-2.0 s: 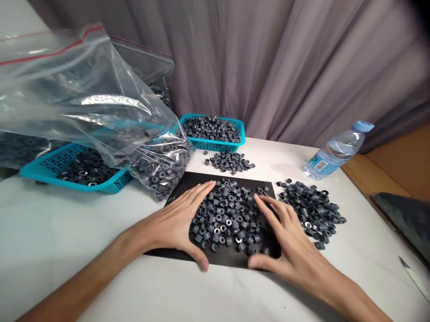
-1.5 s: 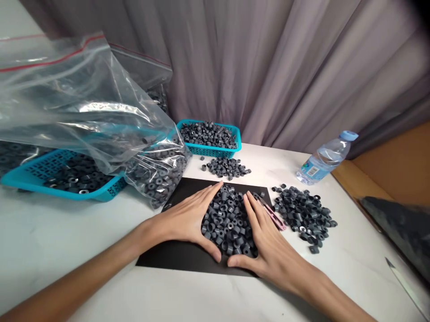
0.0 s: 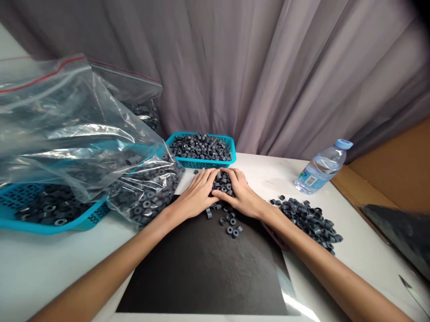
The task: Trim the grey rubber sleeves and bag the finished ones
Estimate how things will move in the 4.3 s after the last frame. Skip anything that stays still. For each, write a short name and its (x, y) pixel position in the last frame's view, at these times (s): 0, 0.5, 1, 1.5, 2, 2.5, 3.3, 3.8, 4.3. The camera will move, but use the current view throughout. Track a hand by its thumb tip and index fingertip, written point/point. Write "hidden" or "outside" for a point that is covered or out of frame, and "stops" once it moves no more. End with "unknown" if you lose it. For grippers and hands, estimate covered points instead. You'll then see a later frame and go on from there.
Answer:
single dark grey rubber sleeve: hidden hidden hidden (333, 281) (333, 281) (333, 281) (333, 281) (333, 281) (328, 268)
left hand: (218, 193)/(224, 172) (220, 191)/(206, 167) (226, 191)/(216, 168) (218, 177)/(213, 170) (236, 237)/(205, 184) (252, 230)/(217, 177) (239, 200)/(219, 163) (236, 213)/(215, 166) (215, 204)/(193, 174)
right hand: (215, 192)/(218, 169) (220, 193)/(230, 166) (231, 177)/(236, 167) (245, 190)/(246, 187) (256, 213)/(256, 207) (253, 207)/(252, 209) (290, 202)/(287, 202) (280, 193)/(287, 193) (332, 272)/(334, 279)

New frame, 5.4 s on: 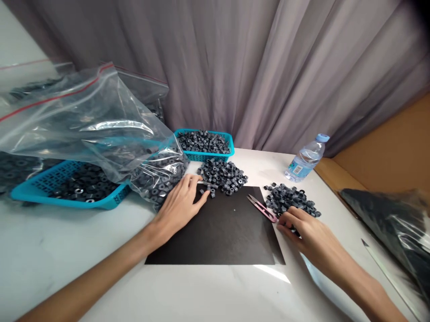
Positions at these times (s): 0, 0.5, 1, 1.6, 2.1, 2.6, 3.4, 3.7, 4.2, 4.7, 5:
pink thread snips: (263, 208) (263, 208) (258, 205) (253, 198) stops
single grey rubber sleeve: hidden hidden hidden hidden hidden hidden hidden hidden hidden (215, 188) (235, 202)
left hand: (208, 190)/(204, 182) (208, 187)/(206, 190) (216, 198)/(210, 193) (216, 196)/(209, 189) (214, 196)/(209, 190) (221, 203)/(211, 209) (217, 198)/(225, 192) (215, 188)/(218, 182) (214, 190)/(214, 182) (216, 193)/(218, 193) (230, 209)/(236, 208)
right hand: (280, 223)/(281, 228) (282, 218)/(294, 224) (263, 210)/(269, 212) (252, 215)/(258, 221) (245, 230)/(252, 242) (242, 238)/(246, 251) (239, 239)/(242, 248) (240, 239)/(243, 248) (238, 240)/(242, 248) (238, 240)/(243, 248) (242, 235)/(243, 241)

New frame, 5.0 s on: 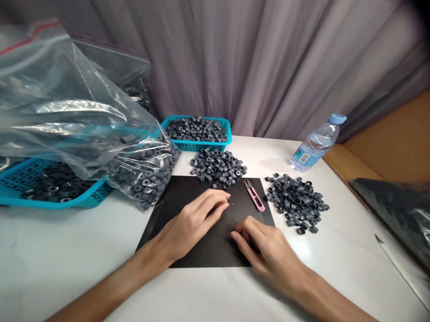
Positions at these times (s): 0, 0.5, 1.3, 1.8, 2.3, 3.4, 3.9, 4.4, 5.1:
single grey rubber sleeve: (228, 200) (237, 215) (232, 209) (218, 194) hidden hidden hidden hidden hidden
left hand: (223, 208)/(229, 207) (237, 224)/(237, 211) (236, 216)/(233, 206) (221, 200)/(220, 191) (205, 187)/(210, 185) unknown
right hand: (236, 237)/(238, 243) (243, 229)/(243, 219) (218, 277)/(205, 249) (217, 274)/(205, 253) (229, 225)/(214, 216) unknown

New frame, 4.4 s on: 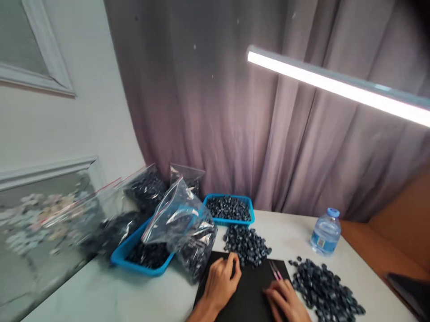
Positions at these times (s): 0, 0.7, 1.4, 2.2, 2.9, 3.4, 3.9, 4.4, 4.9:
open clear zip bag of sleeves: (184, 228) (184, 228) (184, 228) (184, 228) (184, 228) (184, 228) (184, 228) (188, 225) (194, 225)
left hand: (239, 266)/(237, 259) (251, 288)/(249, 270) (246, 283)/(246, 267) (248, 288)/(249, 274) (237, 263)/(240, 257) (248, 269)/(252, 270) (157, 208)/(157, 211) (175, 207)/(173, 204) (193, 208)/(192, 212)
right hand: (271, 305)/(263, 294) (278, 305)/(267, 293) (302, 317)/(278, 298) (297, 318)/(274, 309) (287, 297)/(277, 302) (288, 291)/(287, 315) (284, 294)/(284, 316) (280, 300)/outside (278, 302)/outside

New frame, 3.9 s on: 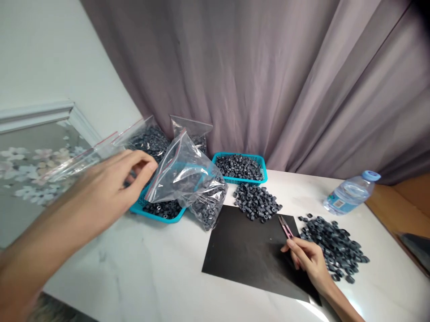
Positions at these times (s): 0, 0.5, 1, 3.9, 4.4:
open clear zip bag of sleeves: (188, 181) (192, 182) (199, 182) (166, 218) (182, 236)
left hand: (147, 165)/(150, 168) (173, 164)/(172, 160) (196, 165)/(196, 169) unknown
right hand: (288, 241)/(284, 254) (284, 245)/(280, 259) (282, 247)/(279, 260) (230, 234)/(227, 209) (243, 247)/(235, 223)

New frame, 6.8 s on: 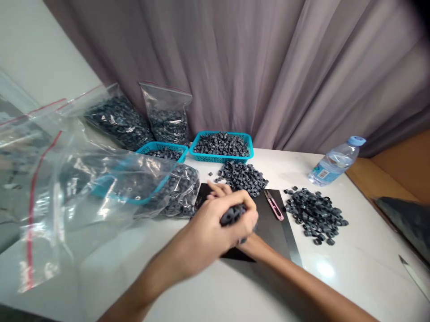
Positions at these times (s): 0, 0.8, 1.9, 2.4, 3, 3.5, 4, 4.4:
single grey rubber sleeve: hidden hidden (243, 224) (242, 225) (236, 252) hidden hidden hidden
left hand: (249, 211)/(242, 217) (235, 197)/(241, 201) (233, 196)/(244, 199) (234, 198)/(246, 198) (232, 197)/(243, 200) (232, 198)/(242, 200) (233, 198)/(239, 202) (232, 198)/(239, 202)
right hand: (220, 201)/(215, 182) (248, 214)/(243, 198) (249, 214)/(246, 196) (254, 210)/(243, 208) (264, 220)/(255, 221) (232, 257)/(233, 255) (248, 231)/(248, 235) (250, 232)/(246, 232)

